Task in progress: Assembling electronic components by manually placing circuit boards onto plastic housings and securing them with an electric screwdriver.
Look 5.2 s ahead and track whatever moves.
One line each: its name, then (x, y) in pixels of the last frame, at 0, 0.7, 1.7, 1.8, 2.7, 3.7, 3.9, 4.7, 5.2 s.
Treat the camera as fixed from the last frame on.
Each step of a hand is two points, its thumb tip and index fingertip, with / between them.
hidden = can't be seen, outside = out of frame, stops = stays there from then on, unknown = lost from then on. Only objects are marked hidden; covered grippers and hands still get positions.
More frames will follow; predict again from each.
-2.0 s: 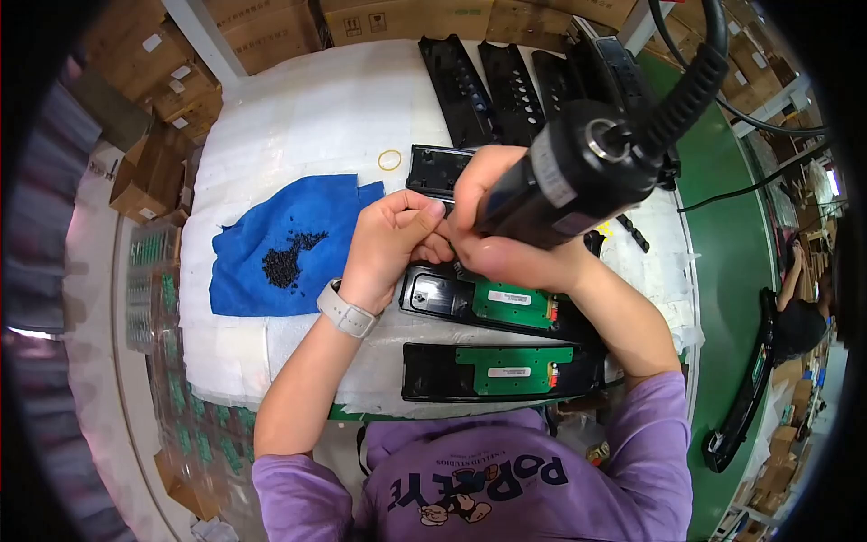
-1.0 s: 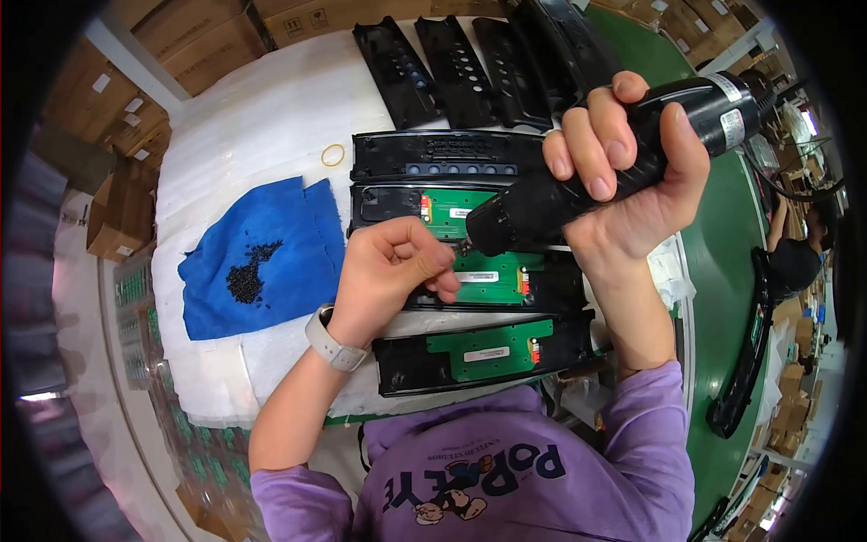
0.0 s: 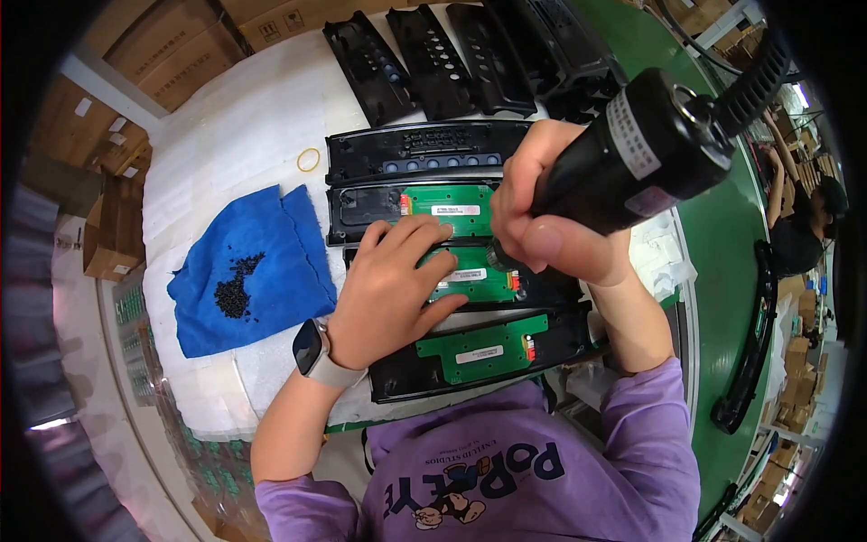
black electric screwdriver: (612, 169) (668, 173) (689, 189) (686, 190) (663, 176) (664, 229) (662, 227) (615, 193) (618, 189)
pinch of small black screws: hidden hidden hidden hidden (250, 258) (410, 283) (410, 294) hidden hidden
left hand: (454, 298)/(450, 267) (445, 281)/(443, 252) (506, 387)/(524, 327) (463, 348)/(461, 306) (239, 247)/(247, 244) (434, 289)/(443, 285) (439, 303)/(443, 291) (445, 332)/(445, 323) (411, 268)/(414, 264)
right hand: (519, 232)/(533, 192) (744, 171)/(705, 125) (779, 194)/(751, 145) (775, 192)/(748, 146) (731, 163)/(687, 122) (755, 240)/(703, 160) (741, 247)/(678, 160) (640, 143)/(568, 127) (552, 213)/(535, 170)

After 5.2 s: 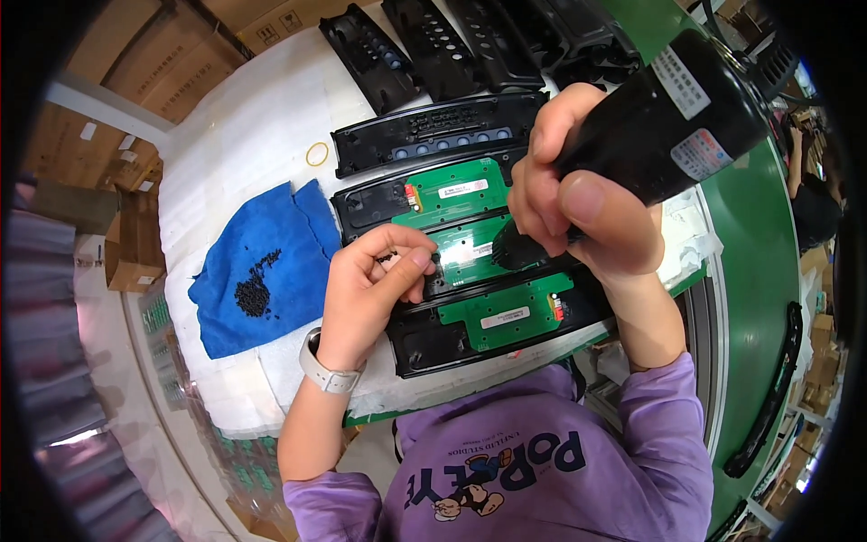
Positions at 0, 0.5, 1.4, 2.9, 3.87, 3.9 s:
black electric screwdriver: (630, 152) (631, 168) (618, 166) (700, 157) (668, 203) (672, 202)
left hand: (426, 253)/(430, 249) (434, 257)/(435, 253) (423, 244)/(438, 240) (375, 228)/(386, 207) (377, 224)/(387, 225) (379, 224)/(389, 226)
right hand: (559, 182)/(541, 139) (504, 242)/(530, 178) (492, 250)/(518, 207) (665, 181)/(627, 133) (557, 244)/(576, 200) (559, 247)/(577, 202)

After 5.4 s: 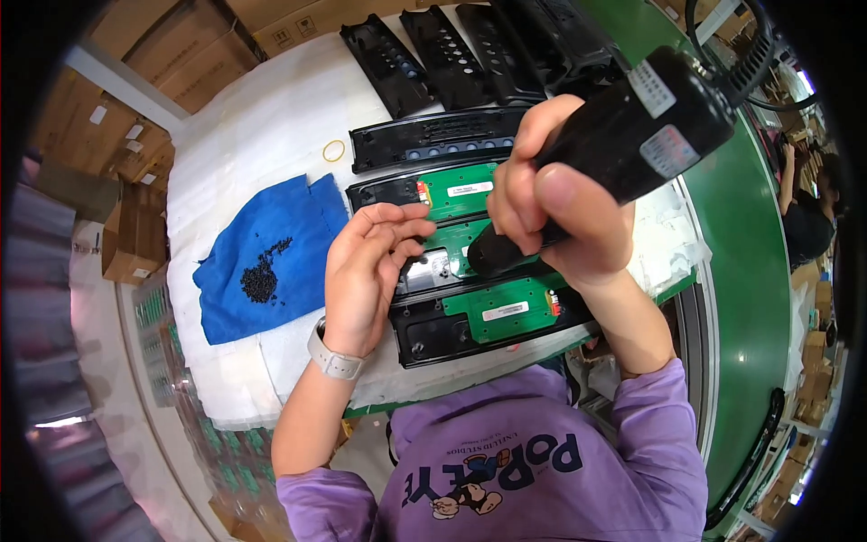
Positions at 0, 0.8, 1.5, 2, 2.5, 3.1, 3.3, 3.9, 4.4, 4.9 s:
black electric screwdriver: (603, 156) (556, 164) (621, 183) (614, 187) (606, 184) (590, 192) (590, 202) (611, 199) (645, 204) (668, 193)
left hand: (385, 220)/(404, 211) (404, 218)/(409, 214) (451, 257)/(449, 258) (454, 271)/(457, 265) (404, 223)/(430, 212) (416, 223)/(430, 225) (427, 226)/(426, 223) (433, 233)/(436, 230) (462, 275)/(469, 264) (450, 250)/(452, 235)
right hand: (543, 173)/(522, 137) (445, 239)/(464, 200) (724, 147)/(663, 94) (705, 147)/(638, 105) (550, 238)/(529, 184) (480, 282)/(496, 241) (484, 292)/(497, 240) (502, 289)/(508, 239) (739, 186)/(683, 127) (729, 191)/(668, 148)

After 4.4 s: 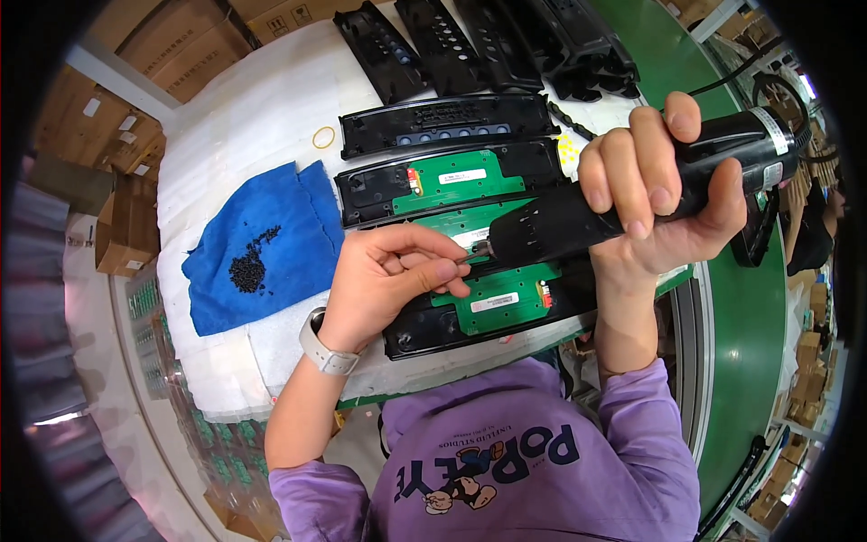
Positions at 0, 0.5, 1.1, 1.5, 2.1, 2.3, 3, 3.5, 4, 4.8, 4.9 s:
black electric screwdriver: (643, 194) (669, 183) (661, 180) (644, 176) (668, 219) (657, 214) (622, 194) (604, 252) (593, 247) (631, 208) (632, 211)
pinch of small black screws: (404, 257) (400, 242) (395, 225) hidden hidden hidden hidden hidden hidden hidden hidden
left hand: (452, 265)/(459, 253) (440, 239)/(443, 224) (406, 215)/(425, 222) (415, 227)/(418, 232) (437, 258)/(433, 263) (447, 262)/(441, 264) (416, 221)/(423, 226) (407, 214)/(422, 211) (418, 218)/(433, 216) (460, 258)/(460, 254) (462, 264)/(464, 260)
right hand: (743, 179)/(685, 115) (733, 183)/(669, 136) (579, 229)/(579, 189) (558, 239)/(567, 205) (750, 243)/(716, 172) (739, 234)/(702, 164) (655, 197)/(595, 150) (499, 331)/(514, 263) (534, 332)/(522, 264) (727, 190)/(691, 142) (727, 193)/(689, 143)

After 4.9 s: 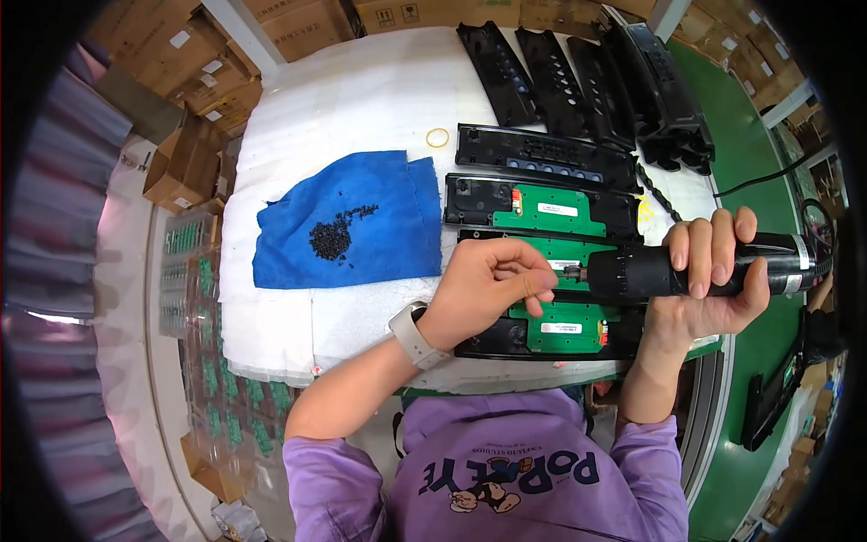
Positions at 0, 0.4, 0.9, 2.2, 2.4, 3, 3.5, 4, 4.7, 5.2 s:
black electric screwdriver: (698, 268) (725, 261) (724, 292) (739, 297) (742, 278) (722, 281) (689, 310) (661, 357) (709, 283) (707, 270)
left hand: (547, 284)/(548, 281) (524, 275)/(510, 229) (325, 234)/(318, 231) (535, 235)/(544, 244) (540, 254)/(548, 261) (540, 270)/(548, 268) (508, 233)/(527, 227) (523, 231)/(532, 244) (541, 274)/(535, 272) (541, 286)/(538, 289)
right hand: (767, 268)/(748, 225) (749, 272)/(718, 235) (679, 316)/(679, 269) (709, 345)/(701, 286) (788, 307)/(770, 251) (776, 304)/(763, 239) (624, 368)/(621, 311) (563, 410)/(588, 361) (779, 291)/(771, 237) (770, 266)/(757, 213)

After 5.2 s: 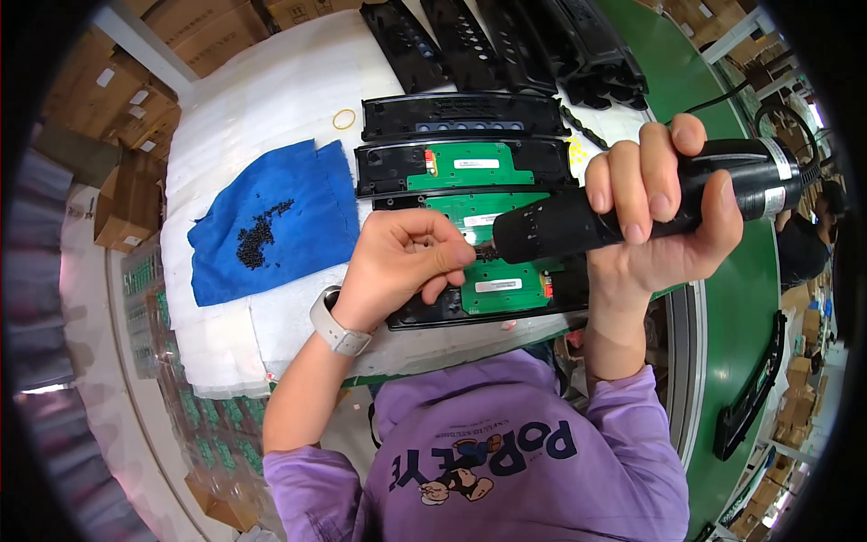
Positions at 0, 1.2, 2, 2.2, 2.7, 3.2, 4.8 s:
black electric screwdriver: (648, 199) (532, 200) (635, 176) (631, 176) (631, 189) (665, 275) (653, 217)
left hand: (467, 251)/(466, 254) (387, 177)/(403, 185) (434, 220)/(435, 230) (443, 230)/(440, 232) (455, 246)/(457, 245) (421, 195)/(436, 190) (473, 254)/(470, 254)
right hand: (729, 185)/(698, 123) (419, 266)/(436, 246) (727, 165)/(682, 114) (722, 160)/(676, 110) (715, 157)/(670, 111) (632, 311)/(617, 239) (743, 211)/(712, 150)

